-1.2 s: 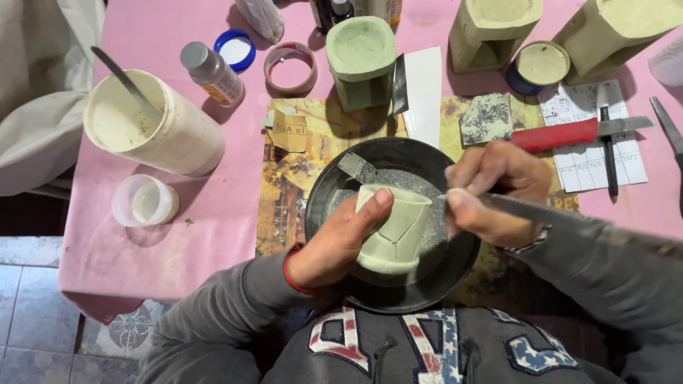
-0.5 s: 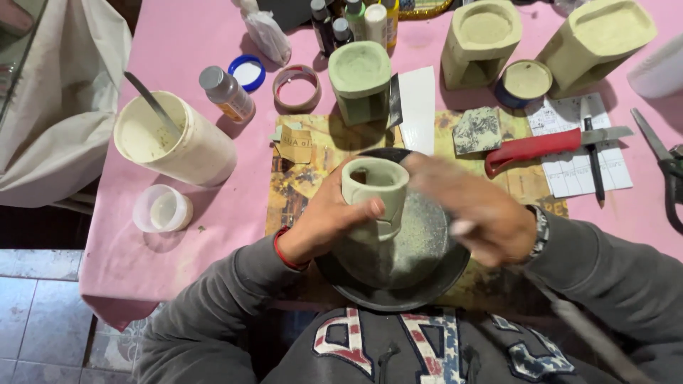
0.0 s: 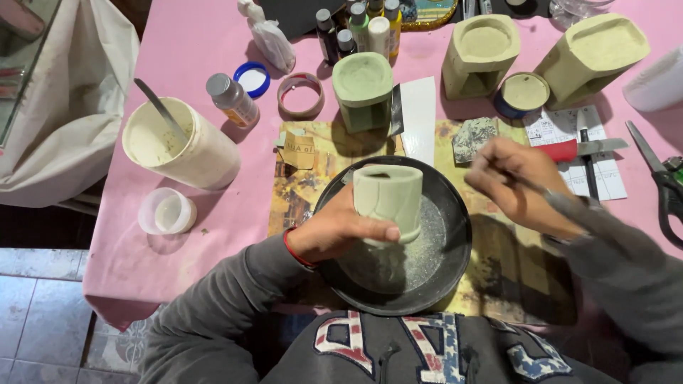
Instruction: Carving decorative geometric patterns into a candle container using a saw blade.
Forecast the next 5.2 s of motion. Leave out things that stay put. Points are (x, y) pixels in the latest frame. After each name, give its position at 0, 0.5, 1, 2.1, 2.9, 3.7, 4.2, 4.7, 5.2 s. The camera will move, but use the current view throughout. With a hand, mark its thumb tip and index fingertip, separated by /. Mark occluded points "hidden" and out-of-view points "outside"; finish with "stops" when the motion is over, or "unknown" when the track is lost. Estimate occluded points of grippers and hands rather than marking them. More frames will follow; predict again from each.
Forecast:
pale green carved candle container: (387, 203) (383, 177) (407, 199) (386, 199) (390, 192) (389, 232) (416, 94) (420, 96) (413, 87)
serrated knife with dark wooden handle: (566, 205) (497, 189) (491, 194) stops
left hand: (395, 234)/(411, 187) (363, 168)/(399, 167) (389, 216)/(415, 166) (342, 150)/(387, 151) (362, 188)/(390, 154) (379, 221)/(383, 187) (413, 90)/(383, 34) (378, 183)/(365, 142) (371, 181)/(358, 148)
right hand: (472, 177)/(477, 177) (528, 225)/(549, 237) (430, 272)/(446, 153) (397, 229)/(391, 166) (403, 213)/(411, 171) (397, 248)/(389, 189) (419, 85)/(401, 43) (436, 76)/(408, 55) (422, 60)/(409, 40)

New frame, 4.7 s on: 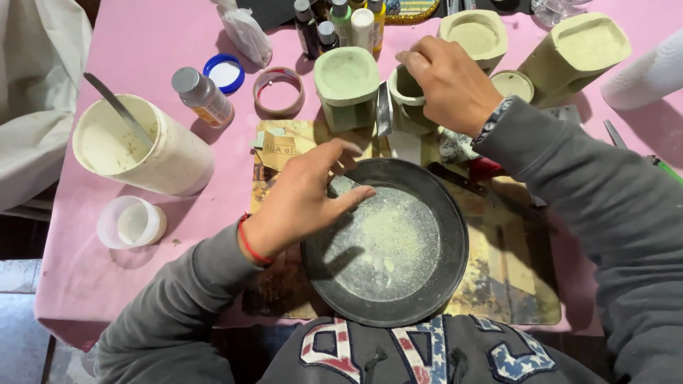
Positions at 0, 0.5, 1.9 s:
pale green carved candle container: (411, 100) (403, 90) (370, 55)
left hand: (372, 194)/(357, 150) (364, 191)/(349, 157) (337, 159)/(291, 77)
right hand: (428, 80)/(400, 57) (413, 63)/(399, 42) (346, 117)/(363, 90)

